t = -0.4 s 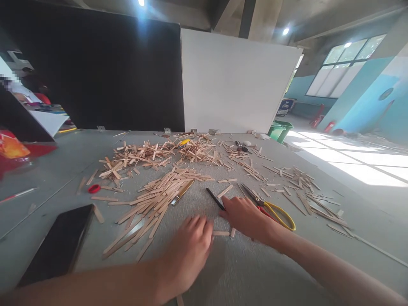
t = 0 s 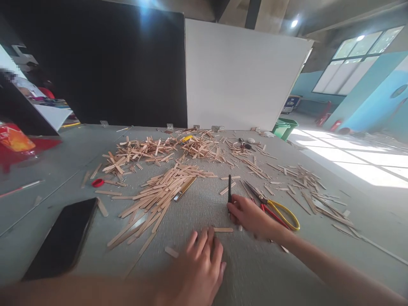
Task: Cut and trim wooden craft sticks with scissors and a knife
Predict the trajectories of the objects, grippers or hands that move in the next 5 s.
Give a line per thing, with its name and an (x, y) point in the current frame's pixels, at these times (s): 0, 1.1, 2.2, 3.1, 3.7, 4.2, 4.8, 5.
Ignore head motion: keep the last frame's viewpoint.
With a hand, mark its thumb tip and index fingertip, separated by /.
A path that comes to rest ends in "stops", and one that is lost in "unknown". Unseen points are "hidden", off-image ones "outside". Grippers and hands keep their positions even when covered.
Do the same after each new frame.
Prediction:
black pen: (229, 195) (238, 222) (241, 220) stops
right hand: (229, 203)/(232, 212) (212, 221)/(224, 228) stops

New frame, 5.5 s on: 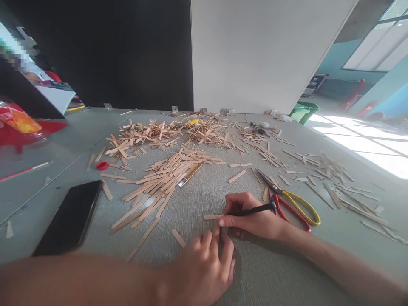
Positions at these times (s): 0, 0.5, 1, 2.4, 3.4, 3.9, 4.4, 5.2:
right hand: (218, 224)/(231, 220) (217, 215)/(233, 221) stops

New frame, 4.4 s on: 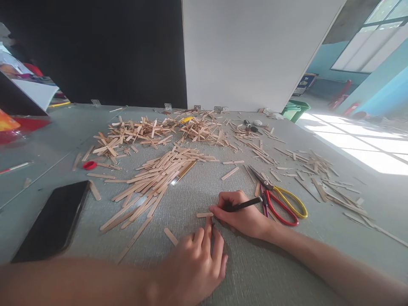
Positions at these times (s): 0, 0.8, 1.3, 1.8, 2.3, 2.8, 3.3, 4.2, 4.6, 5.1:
black pen: (240, 206) (240, 205) (241, 205) (241, 205) (240, 205) (248, 189) (241, 203) stops
right hand: (209, 210)/(222, 217) (211, 211)/(224, 217) (212, 209)/(224, 216) (212, 209)/(225, 215) (211, 208)/(224, 217) (218, 189)/(230, 202) (210, 208)/(223, 215) (212, 208)/(225, 217) stops

